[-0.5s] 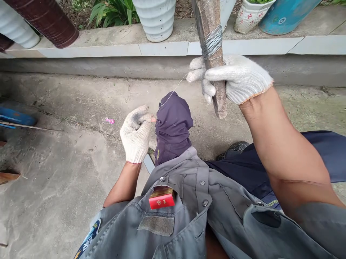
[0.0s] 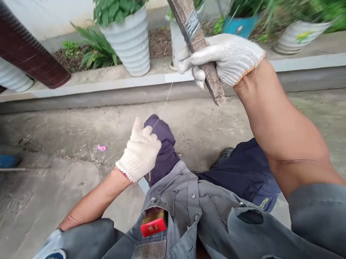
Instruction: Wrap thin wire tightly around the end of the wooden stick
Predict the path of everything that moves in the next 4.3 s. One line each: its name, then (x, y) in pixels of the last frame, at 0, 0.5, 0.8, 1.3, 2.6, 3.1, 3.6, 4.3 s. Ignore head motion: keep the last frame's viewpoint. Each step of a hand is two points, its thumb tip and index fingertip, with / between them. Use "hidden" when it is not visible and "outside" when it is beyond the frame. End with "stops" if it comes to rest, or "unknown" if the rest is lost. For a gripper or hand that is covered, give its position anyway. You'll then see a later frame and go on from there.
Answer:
wooden stick wrapped with thin wire: (192, 29) outside outside (243, 51) (204, 116) (212, 96) (210, 113) (218, 95)
left hand: (149, 152)/(153, 156) (182, 142)/(179, 140) (201, 97)/(200, 96) (221, 74)/(219, 84) (203, 95)/(200, 100) (212, 111)/(210, 116) (204, 103)/(197, 108) (209, 109)/(203, 114)
right hand: (190, 64)/(181, 60) outside unknown

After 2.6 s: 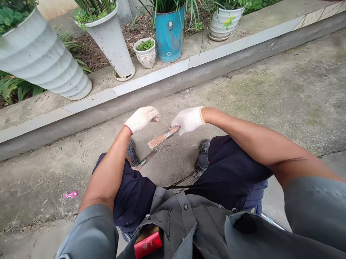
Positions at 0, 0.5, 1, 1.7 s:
wooden stick wrapped with thin wire: (168, 134) (168, 110) (174, 128) (175, 105)
left hand: (157, 113)/(158, 120) (173, 129)/(174, 133) (162, 122)/(158, 128) (170, 127)/(166, 135)
right hand: (181, 133)/(180, 131) (178, 115)/(180, 112) (187, 126)/(185, 124) (188, 111)/(186, 108)

